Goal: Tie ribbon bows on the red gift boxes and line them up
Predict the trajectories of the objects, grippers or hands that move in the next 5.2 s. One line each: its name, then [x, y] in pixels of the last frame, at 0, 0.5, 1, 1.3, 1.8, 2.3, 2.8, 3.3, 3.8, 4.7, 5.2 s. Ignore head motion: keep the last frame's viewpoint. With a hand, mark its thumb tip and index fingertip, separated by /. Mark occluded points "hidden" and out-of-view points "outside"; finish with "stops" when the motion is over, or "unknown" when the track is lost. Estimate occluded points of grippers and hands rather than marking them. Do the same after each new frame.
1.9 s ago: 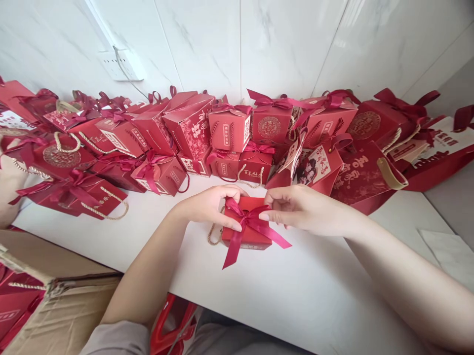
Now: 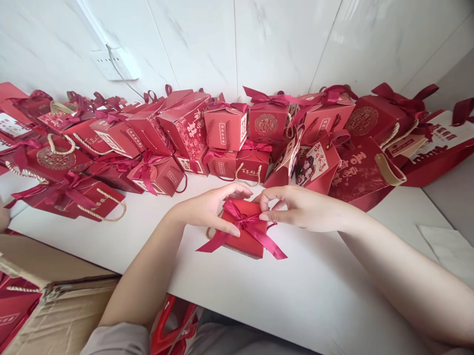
red gift box with round gold emblem and ribbon bow: [243, 228] [243, 227] [242, 202] [235, 186] [236, 187] [236, 188] [237, 188] [238, 189] [242, 183] [247, 183] [247, 182]
left hand: [241, 236]/[254, 197] [222, 253]/[250, 188] [231, 225]/[243, 183] [228, 206]/[224, 159] [226, 208]/[230, 165] [227, 210]/[229, 160] [227, 211]/[231, 158] [225, 193]/[228, 164] [223, 192]/[236, 166] unknown
right hand: [262, 215]/[270, 218] [265, 202]/[265, 205] [271, 182]/[266, 158] [241, 208]/[259, 166] [239, 211]/[257, 167] [242, 211]/[259, 166] [242, 211]/[260, 167] [247, 206]/[257, 167] [259, 192]/[259, 169] [267, 188]/[248, 174] [258, 196]/[267, 163]

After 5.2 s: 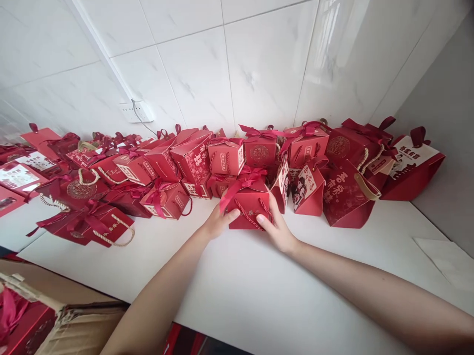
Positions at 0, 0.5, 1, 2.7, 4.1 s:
red gift box with round gold emblem and ribbon bow: [249, 203] [231, 192] [237, 197] hidden [221, 219]
left hand: [238, 210]/[243, 189] [208, 193]/[241, 193] [218, 196]/[247, 207] unknown
right hand: [259, 215]/[265, 185] [255, 217]/[260, 191] [254, 218]/[251, 214] [263, 209]/[256, 196] [254, 211]/[251, 210]

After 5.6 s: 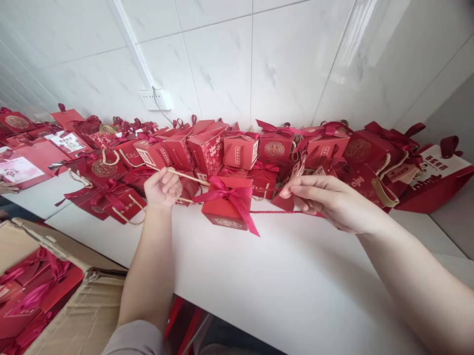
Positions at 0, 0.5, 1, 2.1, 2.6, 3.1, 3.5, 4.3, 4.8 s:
red gift box with round gold emblem and ribbon bow: [228, 203] [245, 207] [245, 209] [256, 219] [257, 219] [257, 219] [255, 220] [256, 218] [259, 220]
left hand: [167, 166]/[164, 182] [215, 180]/[214, 180] [239, 199]/[228, 199] [238, 221]/[232, 230] [237, 227]/[228, 231] [237, 234]/[230, 234] [232, 224]/[232, 228] [236, 217]/[227, 217] [236, 221]/[226, 219]
right hand: [290, 186]/[285, 197] [279, 205]/[273, 202] [264, 198]/[263, 195] [267, 195]/[266, 193] [269, 194]/[265, 191] [268, 194]/[264, 193] [272, 189]/[266, 192] [265, 198]/[275, 204] [267, 196]/[282, 208]

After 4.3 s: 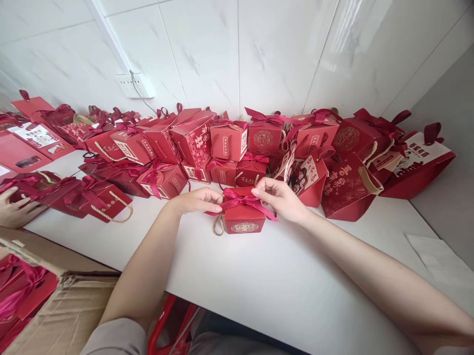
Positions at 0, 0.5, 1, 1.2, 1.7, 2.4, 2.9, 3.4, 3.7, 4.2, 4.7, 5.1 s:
red gift box with round gold emblem and ribbon bow: [244, 212] [246, 214] [247, 218] [248, 220] [247, 220] [248, 221] [248, 222] [248, 223] [248, 223] [248, 224] [241, 225] [242, 225]
left hand: [224, 211]/[214, 212] [224, 215]/[213, 214] [224, 220]/[214, 219] [224, 222]/[214, 221] [223, 225]/[212, 223] [222, 237]/[217, 235] [229, 187]/[225, 189] [248, 211]/[246, 212] [248, 214]/[245, 214] [227, 209]/[231, 207] [240, 208]/[226, 206] [242, 221]/[231, 205]
right hand: [252, 191]/[263, 197] [254, 189]/[270, 201] [256, 189]/[262, 210] [254, 192]/[258, 206] [253, 196]/[264, 209] [257, 192]/[259, 206] [263, 183]/[265, 205] [260, 188]/[265, 207] [259, 187]/[264, 206] [259, 187]/[259, 206] [260, 187]/[258, 209] [260, 188]/[260, 210]

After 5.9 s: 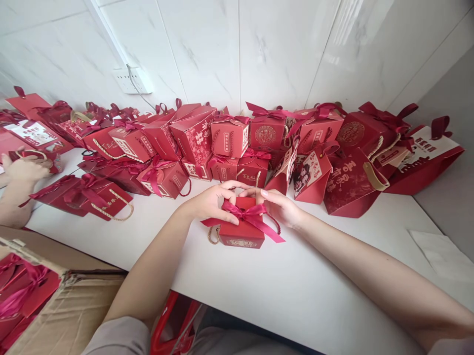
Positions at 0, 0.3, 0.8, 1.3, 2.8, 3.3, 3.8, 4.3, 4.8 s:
red gift box with round gold emblem and ribbon bow: [242, 225] [242, 224] [242, 225] [238, 223] hidden hidden outside [5, 310] [10, 289]
left hand: [241, 225]/[226, 212] [238, 225]/[228, 209] [238, 226]/[231, 209] [225, 209]/[232, 178] unknown
right hand: [261, 189]/[264, 212] [261, 189]/[265, 212] [259, 191]/[266, 212] [265, 180]/[253, 190] [254, 193]/[254, 195] [250, 206]/[251, 205] [250, 208]/[251, 212] stops

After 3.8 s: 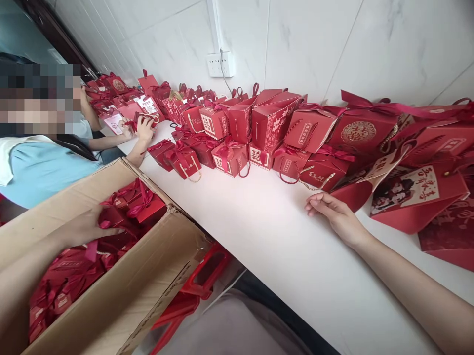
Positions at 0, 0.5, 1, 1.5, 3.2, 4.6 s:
red gift box with round gold emblem and ribbon bow: [113, 223] [132, 208] [132, 198] [142, 207] hidden [148, 192]
small red gift box with cream label and red cord handles: [230, 158] [230, 158] [230, 158] [230, 158] hidden [291, 204]
left hand: [134, 215]/[121, 207] [155, 216]/[145, 197] [143, 203]/[125, 189] [152, 208]/[137, 192] unknown
right hand: [312, 200]/[310, 204] [310, 201]/[308, 206] [310, 203]/[308, 207] [310, 204]/[307, 207] [308, 199]/[304, 201] [329, 198]/[321, 208]

